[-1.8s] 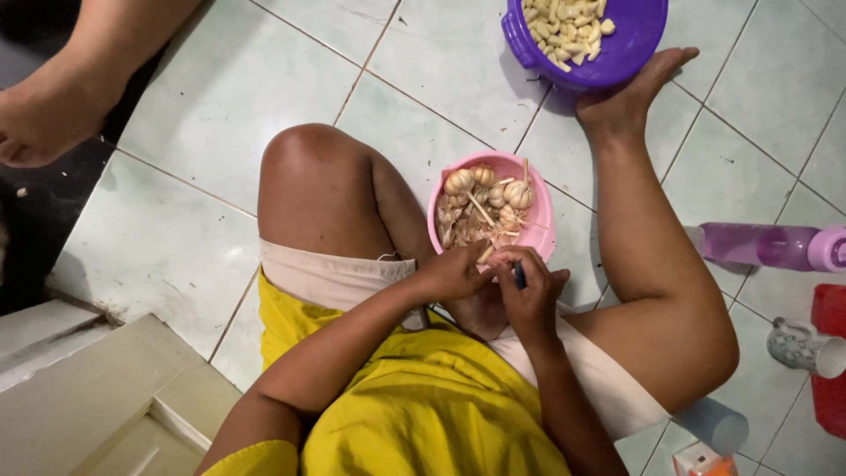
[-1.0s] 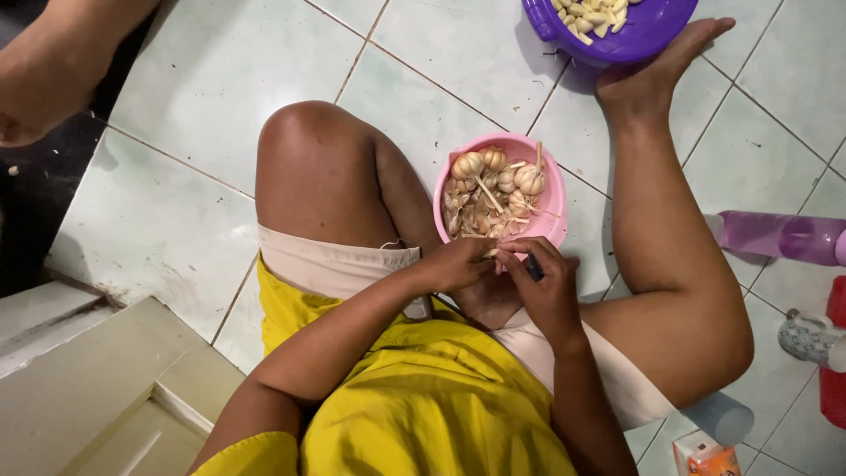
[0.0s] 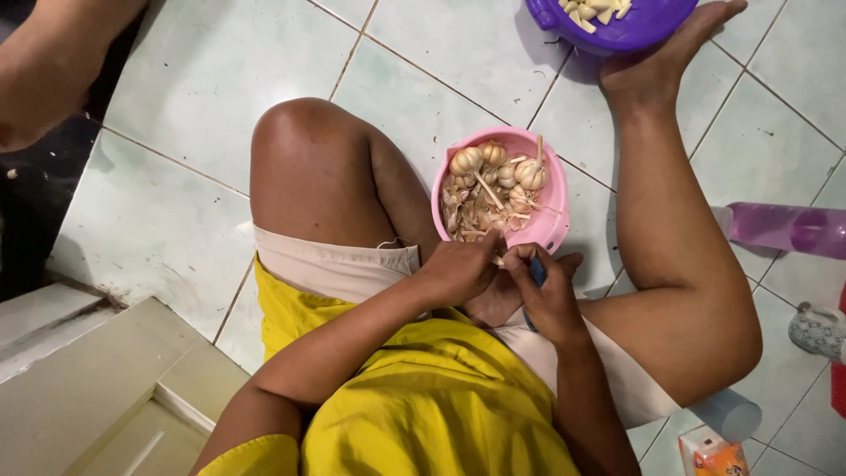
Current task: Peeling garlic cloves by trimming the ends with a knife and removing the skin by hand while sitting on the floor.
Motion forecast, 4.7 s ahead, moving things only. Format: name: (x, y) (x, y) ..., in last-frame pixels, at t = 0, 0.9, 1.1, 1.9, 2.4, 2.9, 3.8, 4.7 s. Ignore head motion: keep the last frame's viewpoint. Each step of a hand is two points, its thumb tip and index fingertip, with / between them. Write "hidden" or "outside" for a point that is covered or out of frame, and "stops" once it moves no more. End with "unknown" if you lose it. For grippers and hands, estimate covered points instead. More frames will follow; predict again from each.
small blue-handled knife: (537, 272) (541, 276) (545, 274) (541, 293) (525, 286) (538, 281) (524, 285) (534, 283)

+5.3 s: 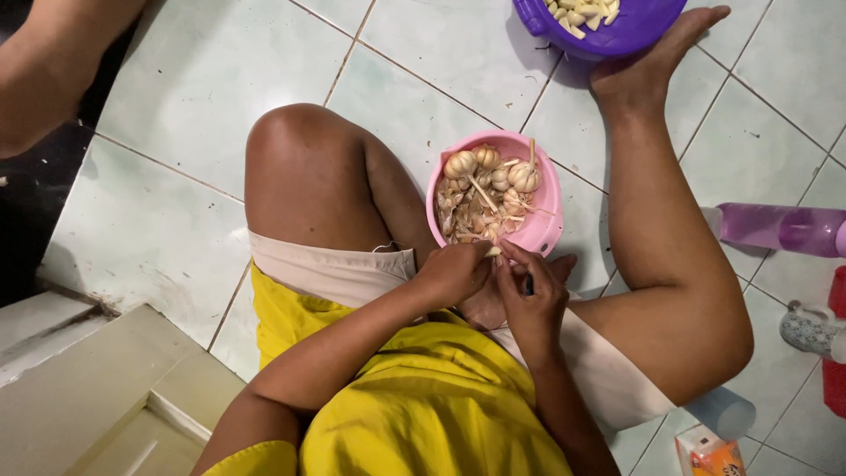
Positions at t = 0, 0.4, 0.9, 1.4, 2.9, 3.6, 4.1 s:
small blue-handled knife: (527, 283) (539, 275) (508, 330) (506, 280) (515, 283) (521, 272) (531, 257)
left hand: (492, 263)/(490, 257) (499, 263)/(503, 266) (494, 256)/(497, 274) (495, 256)/(493, 271) (500, 270)/(498, 277) (498, 276)/(499, 291) (507, 267)/(493, 284)
right hand: (502, 259)/(500, 245) (508, 250)/(508, 238) (511, 297)/(495, 293) (505, 285)/(503, 247) (505, 277)/(505, 254) (528, 275)/(518, 253) (539, 268)/(532, 244)

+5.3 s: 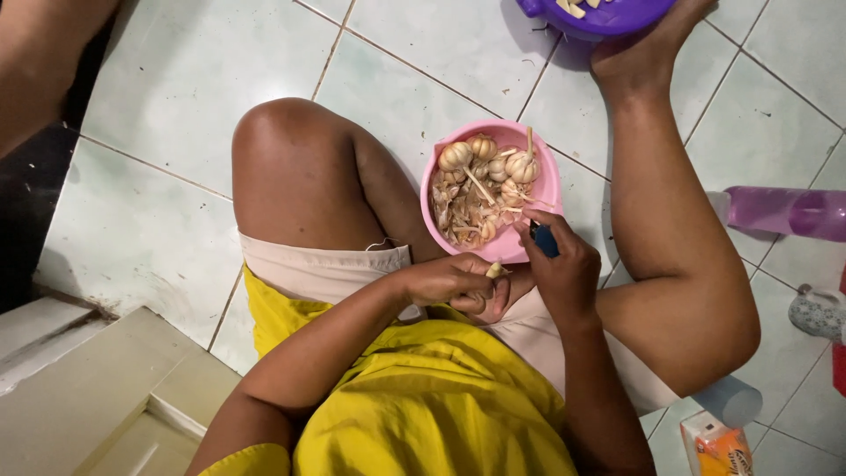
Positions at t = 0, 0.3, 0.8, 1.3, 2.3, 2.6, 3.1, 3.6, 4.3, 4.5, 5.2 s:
small blue-handled knife: (543, 239) (556, 250) (646, 163) (505, 233) (526, 251) (522, 248) (516, 245) (524, 242) (519, 241) (530, 242) (518, 257)
garlic clove: (494, 270) (494, 279) (573, 126) hidden hidden hidden hidden hidden hidden hidden hidden
garlic clove: hidden hidden hidden hidden (494, 259) (490, 256) (490, 247) (496, 233) (496, 245) (498, 246) (488, 252)
dry garlic stalk: hidden hidden hidden hidden (466, 253) (466, 250) (481, 252) (481, 235) (481, 237) (479, 233) (463, 205)
left hand: (497, 297)/(481, 305) (496, 302)/(479, 316) (493, 293)/(486, 310) (495, 302)/(496, 321) (485, 265)/(489, 257) (487, 267)/(482, 259) (494, 265)/(486, 260) (495, 249)/(493, 255) (494, 258)/(489, 260) (493, 255)/(492, 261) (497, 265)/(503, 252)
right hand: (519, 225)/(524, 208) (528, 235)/(516, 220) (591, 146)/(599, 126) (497, 236)/(490, 225) (495, 263)/(502, 240) (492, 265)/(498, 245) (492, 253)/(488, 248) (498, 239)/(503, 215) (495, 250)/(505, 238) (502, 242)/(501, 227) (489, 256)/(487, 238)

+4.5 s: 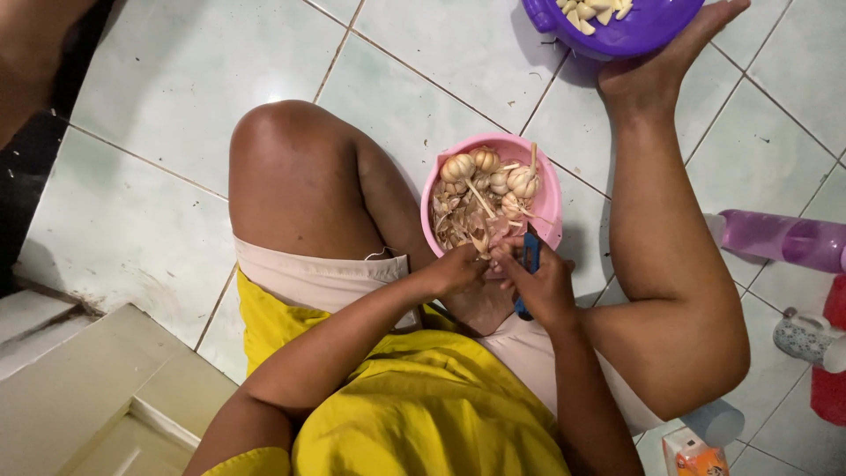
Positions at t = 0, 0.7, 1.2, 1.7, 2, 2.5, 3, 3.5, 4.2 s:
small blue-handled knife: (530, 258) (519, 274) (522, 280) (505, 296) (503, 296) (514, 295) (511, 299) (515, 297) (533, 289)
garlic clove: (498, 260) (488, 266) (488, 268) (483, 267) (483, 269) (487, 270) (489, 273) stops
dry garlic stalk: (480, 246) (466, 217) stops
left hand: (492, 267)/(490, 272) (496, 279)/(502, 265) (492, 286)/(494, 290) (495, 272)/(488, 285) (490, 280)/(487, 287) (491, 279)/(487, 284) (489, 283)/(489, 282) (491, 288)/(496, 282) (490, 286)/(498, 275)
right hand: (502, 257)/(503, 241) (489, 271)/(488, 253) (497, 269)/(491, 254) (492, 295)/(489, 263) (487, 293)/(485, 267) (501, 282)/(495, 266) (498, 294)/(493, 264) (509, 289)/(499, 270) (504, 275)/(501, 275)

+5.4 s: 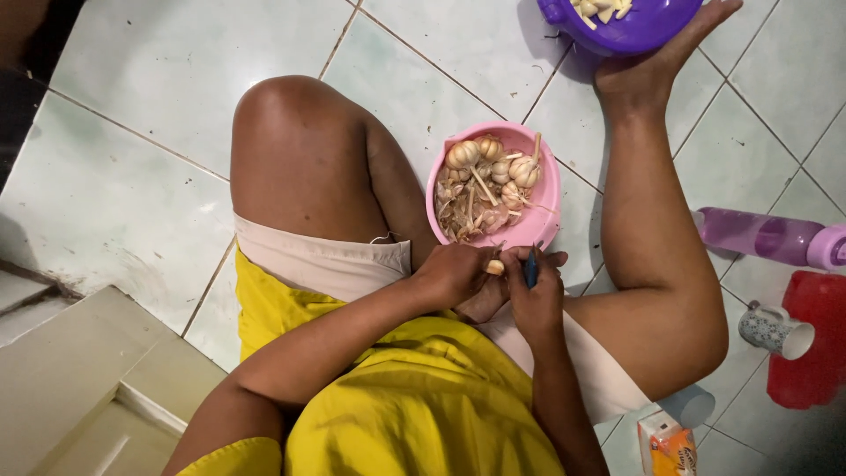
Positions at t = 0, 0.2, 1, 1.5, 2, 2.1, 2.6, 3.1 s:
small blue-handled knife: (531, 270) (532, 270) (512, 271) (555, 261) (537, 267) (537, 268) (533, 275) (534, 275)
garlic clove: (494, 267) (496, 264) (494, 244) (494, 252) (493, 257) (494, 258) (491, 264) (492, 270)
left hand: (486, 275)/(486, 265) (488, 273)/(487, 264) (497, 268)/(493, 239) (497, 265)/(503, 251) (493, 268)/(497, 250) stops
right hand: (508, 252)/(506, 258) (513, 250)/(510, 251) (491, 250)/(497, 252) (527, 243)/(533, 227) (505, 257)/(506, 251) (508, 257)/(508, 254) (506, 263)/(500, 261) (503, 265)/(502, 263)

